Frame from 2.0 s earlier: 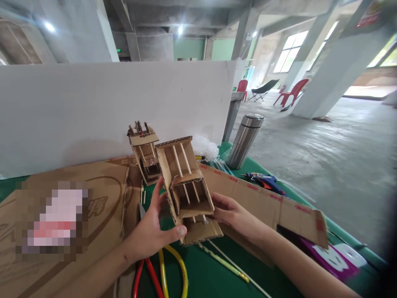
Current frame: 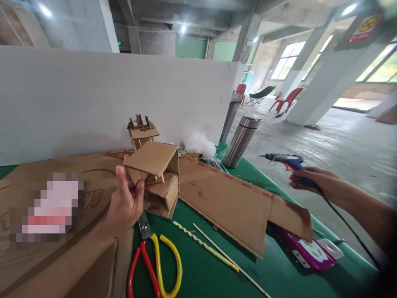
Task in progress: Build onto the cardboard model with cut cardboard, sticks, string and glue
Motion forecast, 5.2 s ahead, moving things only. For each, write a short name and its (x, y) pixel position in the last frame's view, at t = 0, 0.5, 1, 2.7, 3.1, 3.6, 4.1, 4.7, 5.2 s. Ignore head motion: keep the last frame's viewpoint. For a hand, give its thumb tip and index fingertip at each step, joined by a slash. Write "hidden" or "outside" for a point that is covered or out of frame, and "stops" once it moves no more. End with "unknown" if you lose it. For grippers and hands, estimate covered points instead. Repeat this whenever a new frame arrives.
tiered cardboard model with stick pillars: (156, 178) (158, 181) (157, 177) (169, 182) stops
blue hot glue gun: (290, 165) (263, 193) (210, 247) (215, 200) (197, 193) (194, 192) (194, 194) (192, 190) (196, 180)
left hand: (144, 184)/(120, 164) (146, 185)/(151, 178) (147, 187)/(141, 169) (162, 189)/(156, 185) (162, 179)/(153, 188) (153, 170)/(146, 139) (161, 158)/(160, 146) (158, 154)/(166, 145) (164, 170)/(162, 144)

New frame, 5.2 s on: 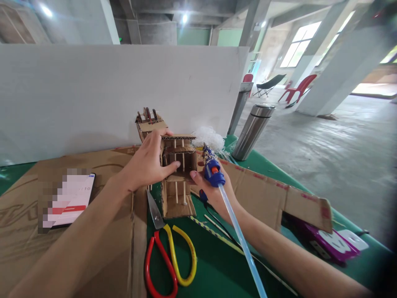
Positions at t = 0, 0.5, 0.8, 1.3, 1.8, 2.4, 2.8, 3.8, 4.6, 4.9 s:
blue hot glue gun: (212, 168) (227, 213) (200, 229) (195, 224) (196, 225) (197, 224) (199, 223) (225, 176) (229, 193) (233, 214)
left hand: (174, 162)/(172, 135) (171, 156)/(171, 137) (170, 156)/(171, 137) (171, 156)/(171, 137) (174, 170)/(170, 125) (173, 185)/(191, 145) (171, 175)/(193, 147) (167, 203)/(173, 200) (180, 216)/(181, 200) (182, 217)/(181, 195)
right hand: (190, 172)/(200, 166) (205, 213)/(210, 203) (200, 230)/(192, 222) (206, 228)/(197, 218) (207, 229)/(197, 219) (207, 227)/(197, 217) (208, 226)/(198, 217) (206, 173)/(206, 174) (210, 196)/(211, 204) (220, 221)/(221, 214)

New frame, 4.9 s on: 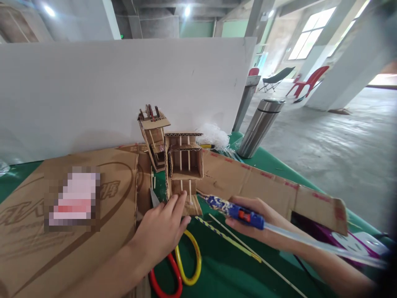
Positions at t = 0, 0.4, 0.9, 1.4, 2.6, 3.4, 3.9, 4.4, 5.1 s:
tiered cardboard model with stick pillars: (184, 173) (178, 170) (175, 170) (179, 171) (181, 171) (182, 171) (181, 171) (182, 172) (177, 172)
blue hot glue gun: (239, 214) (222, 210) (223, 219) (223, 220) (217, 217) (216, 216) (219, 216) (275, 201) (292, 186)
left hand: (185, 216)/(185, 193) (186, 213)/(189, 190) (182, 213)/(185, 191) (179, 216)/(187, 192) (181, 214)/(187, 196) (181, 213)/(187, 196) (181, 214)/(186, 195) (180, 214)/(186, 196) (178, 212)/(184, 197)
right hand: (225, 221)/(226, 214) (216, 219)/(227, 219) (226, 215)/(226, 215) (223, 215)/(226, 215) (220, 212)/(221, 212) (215, 211)/(221, 211) (221, 212)/(221, 211) (252, 213)/(256, 218) (290, 195)/(276, 191)

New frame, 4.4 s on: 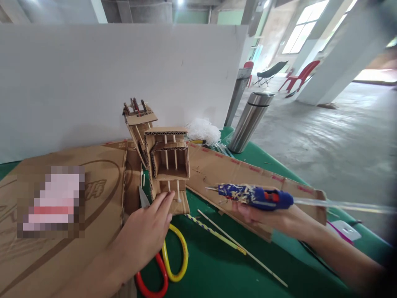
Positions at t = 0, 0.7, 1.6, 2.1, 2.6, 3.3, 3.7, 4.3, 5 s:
blue hot glue gun: (259, 197) (277, 182) (271, 178) (282, 153) (270, 156) (267, 161) (260, 158) (262, 160) (265, 163)
right hand: (236, 209)/(241, 214) (274, 191)/(260, 187) (276, 198)/(259, 192) (277, 160)/(281, 161) (266, 162)/(276, 166) (272, 160)/(277, 163) (256, 156)/(254, 158) (247, 163)/(247, 158) (245, 157)/(249, 160)

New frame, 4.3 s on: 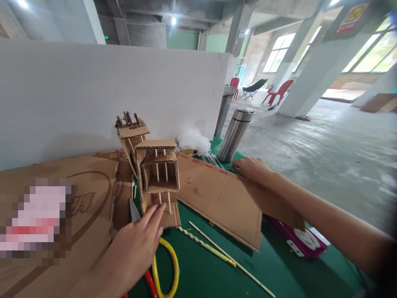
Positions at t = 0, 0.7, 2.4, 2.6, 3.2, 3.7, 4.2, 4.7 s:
tiered cardboard model with stick pillars: (159, 183) (159, 183) (167, 185) (167, 184) (165, 184) (161, 182) stops
left hand: (156, 225)/(165, 207) (156, 225)/(165, 207) (157, 234)/(167, 218) (156, 234)/(166, 218) (157, 230)/(165, 210) (158, 227)/(164, 205) stops
right hand: (235, 173)/(236, 169) (233, 167)/(237, 170) (189, 254)/(201, 260) (186, 248)/(190, 249) (193, 224)/(201, 235) (202, 208)/(210, 227) (209, 225)/(213, 233) (207, 236)/(214, 242)

